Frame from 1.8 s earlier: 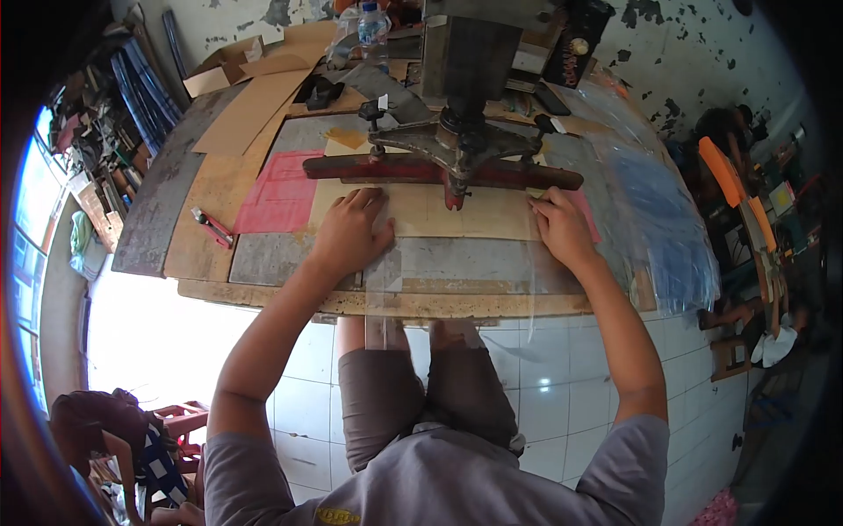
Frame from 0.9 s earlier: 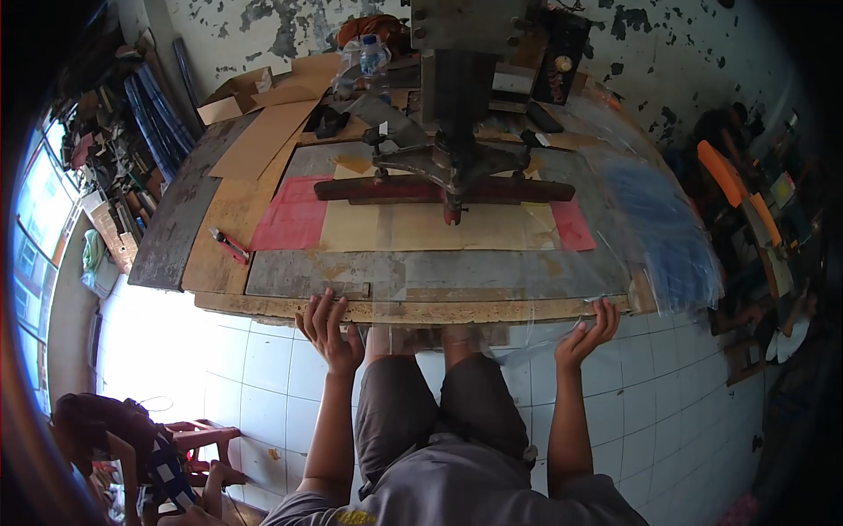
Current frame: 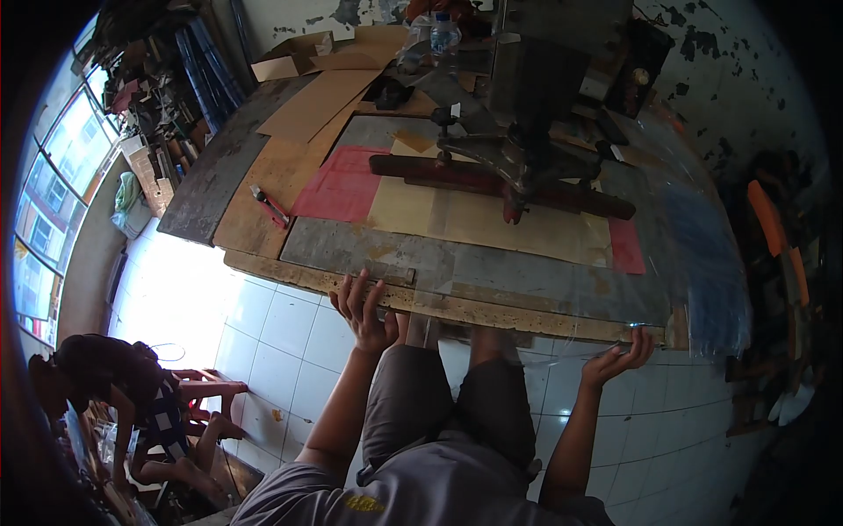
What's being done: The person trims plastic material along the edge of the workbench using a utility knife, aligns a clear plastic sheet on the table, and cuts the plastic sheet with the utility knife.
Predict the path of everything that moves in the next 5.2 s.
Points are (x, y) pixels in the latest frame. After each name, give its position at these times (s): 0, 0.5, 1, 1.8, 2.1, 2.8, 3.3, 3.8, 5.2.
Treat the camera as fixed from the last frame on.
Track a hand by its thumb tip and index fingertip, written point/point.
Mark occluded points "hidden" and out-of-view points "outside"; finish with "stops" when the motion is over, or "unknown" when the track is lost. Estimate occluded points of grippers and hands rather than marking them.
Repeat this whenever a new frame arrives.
right hand: (620, 347)/(639, 330) (619, 346)/(638, 330) (620, 346)/(639, 330) (619, 346)/(638, 330) (619, 345)/(638, 330) (630, 329)/(641, 316) (618, 318)/(633, 302) (617, 341)/(630, 317) (617, 340)/(629, 317)

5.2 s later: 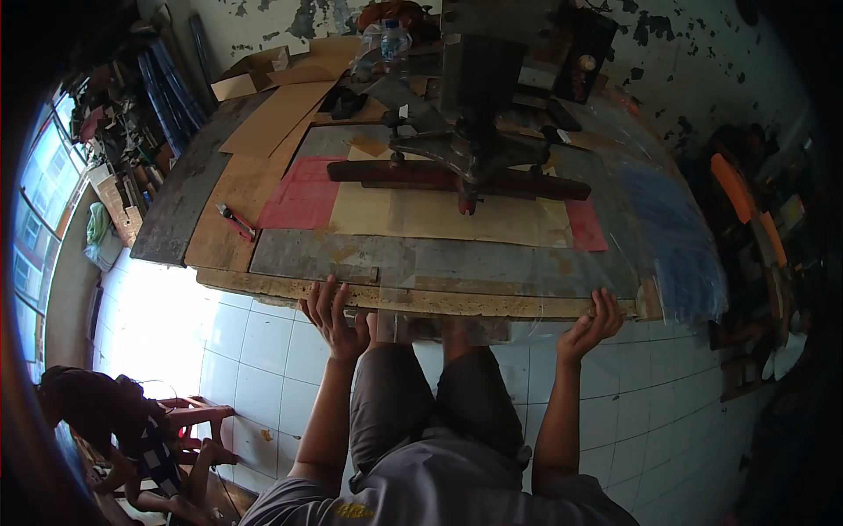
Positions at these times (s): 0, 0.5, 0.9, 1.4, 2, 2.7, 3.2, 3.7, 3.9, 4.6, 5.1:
clear plastic sheet: (461, 270) (461, 270) (472, 269) (496, 291) (536, 314) (454, 282) stops
left hand: (359, 309)/(341, 284) (360, 310)/(340, 283) (359, 313)/(343, 285) (337, 322)/(328, 288) (444, 281)/(409, 229) (364, 249)/(357, 221) (361, 252)/(351, 221) (361, 252)/(346, 214) stops
right hand: (587, 315)/(596, 293) (591, 309)/(597, 291) (578, 252)/(587, 245) (615, 291)/(618, 292) (672, 354)/(674, 345) (588, 272)/(587, 274) stops

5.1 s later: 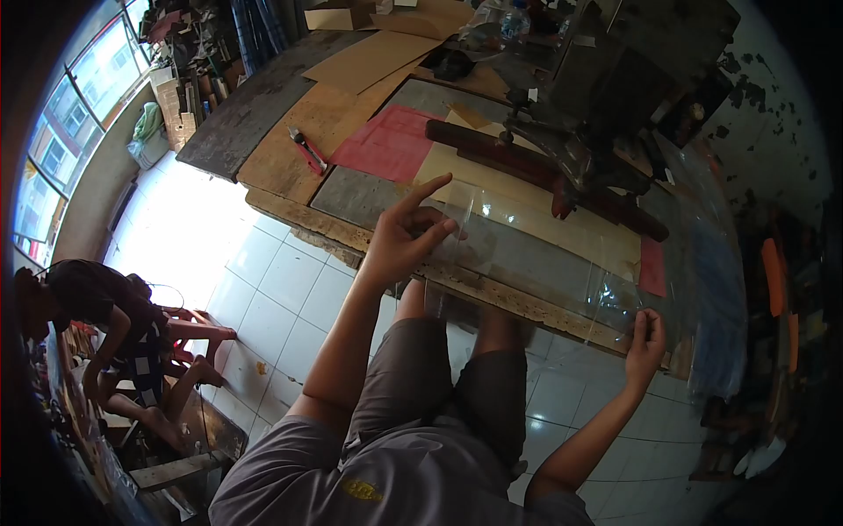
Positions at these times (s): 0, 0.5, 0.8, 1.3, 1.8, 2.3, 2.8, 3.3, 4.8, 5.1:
clear plastic sheet: (527, 281) (526, 280) (527, 279) (528, 280) (526, 279) (524, 276) (526, 289) (494, 313) (443, 365) (468, 410)
left hand: (452, 225)/(442, 177) (452, 221)/(443, 176) (453, 219)/(443, 178) (451, 221)/(445, 184) (450, 219)/(449, 186) (453, 219)/(450, 184) (505, 296)/(507, 265) (536, 372)/(544, 353) (459, 331)/(426, 317) (533, 396)/(530, 390)
right hand: (641, 313)/(638, 316) (646, 315)/(642, 316) (646, 315)/(643, 317) (646, 316)/(643, 316) (645, 316)/(642, 317) (644, 316)/(641, 318) (641, 323)/(636, 327) (589, 389)/(597, 388) (553, 422)/(560, 411) (555, 450)/(596, 381)

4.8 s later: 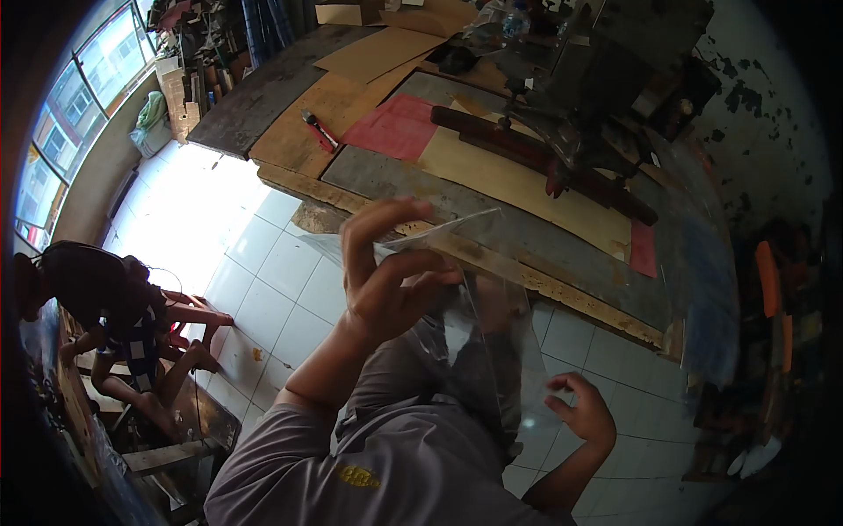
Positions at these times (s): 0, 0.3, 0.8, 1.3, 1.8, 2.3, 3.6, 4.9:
clear plastic sheet: (448, 300) (472, 341) (468, 348) (481, 346) (493, 344) (520, 310) (525, 301) (517, 290)
left hand: (462, 270)/(434, 251) (532, 332)/(529, 317) (528, 323)/(536, 306) (504, 312)/(500, 301) (514, 301)/(506, 290) (490, 224)/(488, 213) (475, 212)/(484, 199) (452, 180)/(462, 165)
right hand: (550, 392)/(556, 383) (557, 383)/(590, 316) (545, 324)/(554, 308) (572, 301)/(574, 294) (586, 292)/(587, 292) (638, 268)/(630, 268) (630, 275)/(630, 269) (610, 301)/(612, 287)

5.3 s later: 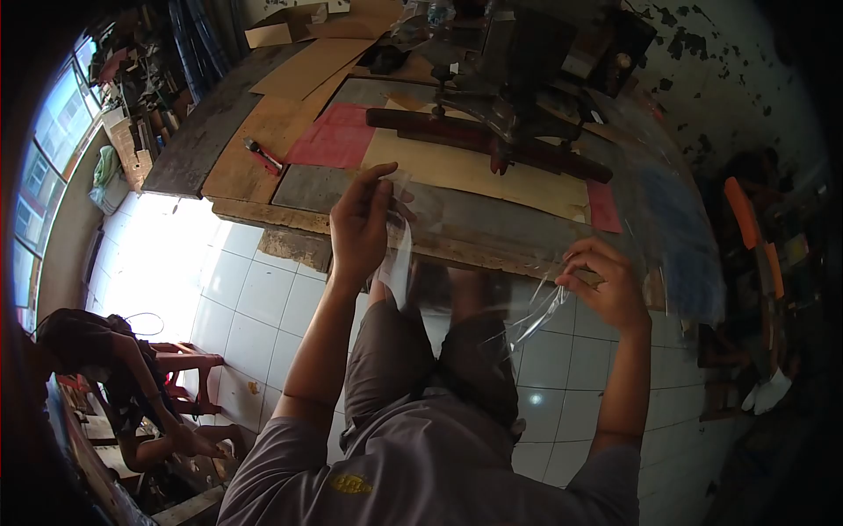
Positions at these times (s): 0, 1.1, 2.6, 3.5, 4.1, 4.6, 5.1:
clear plastic sheet: (472, 274) (474, 289) (468, 292) (487, 287) (477, 277) (483, 294) (490, 288)
left hand: (386, 184)/(394, 165) (373, 199)/(377, 179) (370, 216)/(374, 195) (401, 205)/(408, 196) (399, 199)/(402, 189) (410, 210)/(411, 208) (402, 209)/(405, 205)
right hand: (562, 280)/(574, 277) (589, 265)/(585, 262) (582, 263)/(582, 249) (602, 249)/(599, 254) (586, 245)/(581, 248) (582, 269)/(583, 267) (591, 263)/(592, 259)

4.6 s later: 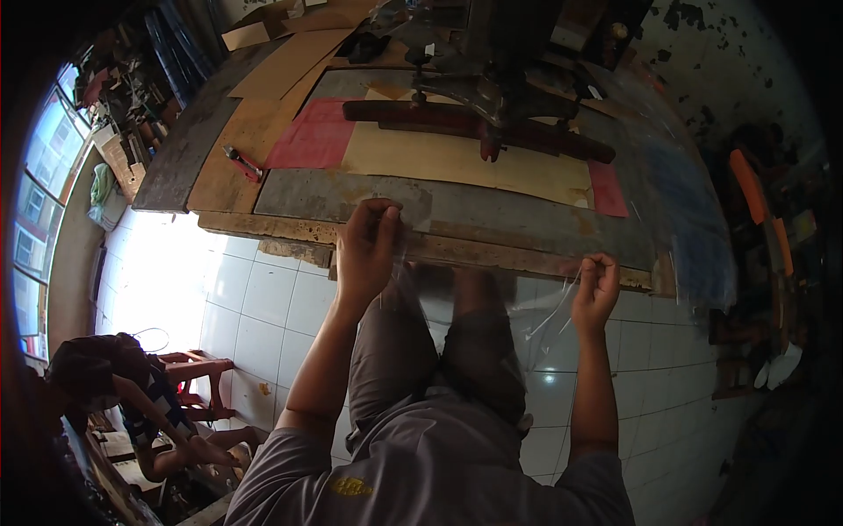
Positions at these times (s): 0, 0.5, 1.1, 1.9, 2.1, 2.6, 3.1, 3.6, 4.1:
clear plastic sheet: (478, 295) (484, 291) (481, 312) (482, 307) (480, 303) (476, 293) (475, 258) (480, 233) (482, 227)
left hand: (392, 210)/(394, 208) (382, 212)/(386, 206) (364, 203)/(374, 205) (367, 206)/(383, 204) (375, 208)/(384, 201) (373, 191)/(375, 193) (400, 158)/(390, 161) (408, 148)/(404, 149) (405, 149)/(407, 145)
right hand: (586, 261)/(587, 258) (596, 256)/(596, 251) (627, 245)/(619, 251) (626, 246)/(615, 248) (627, 243)/(615, 249) (611, 237)/(601, 246) (566, 184)/(569, 190) (555, 168)/(559, 168) (564, 174)/(558, 166)

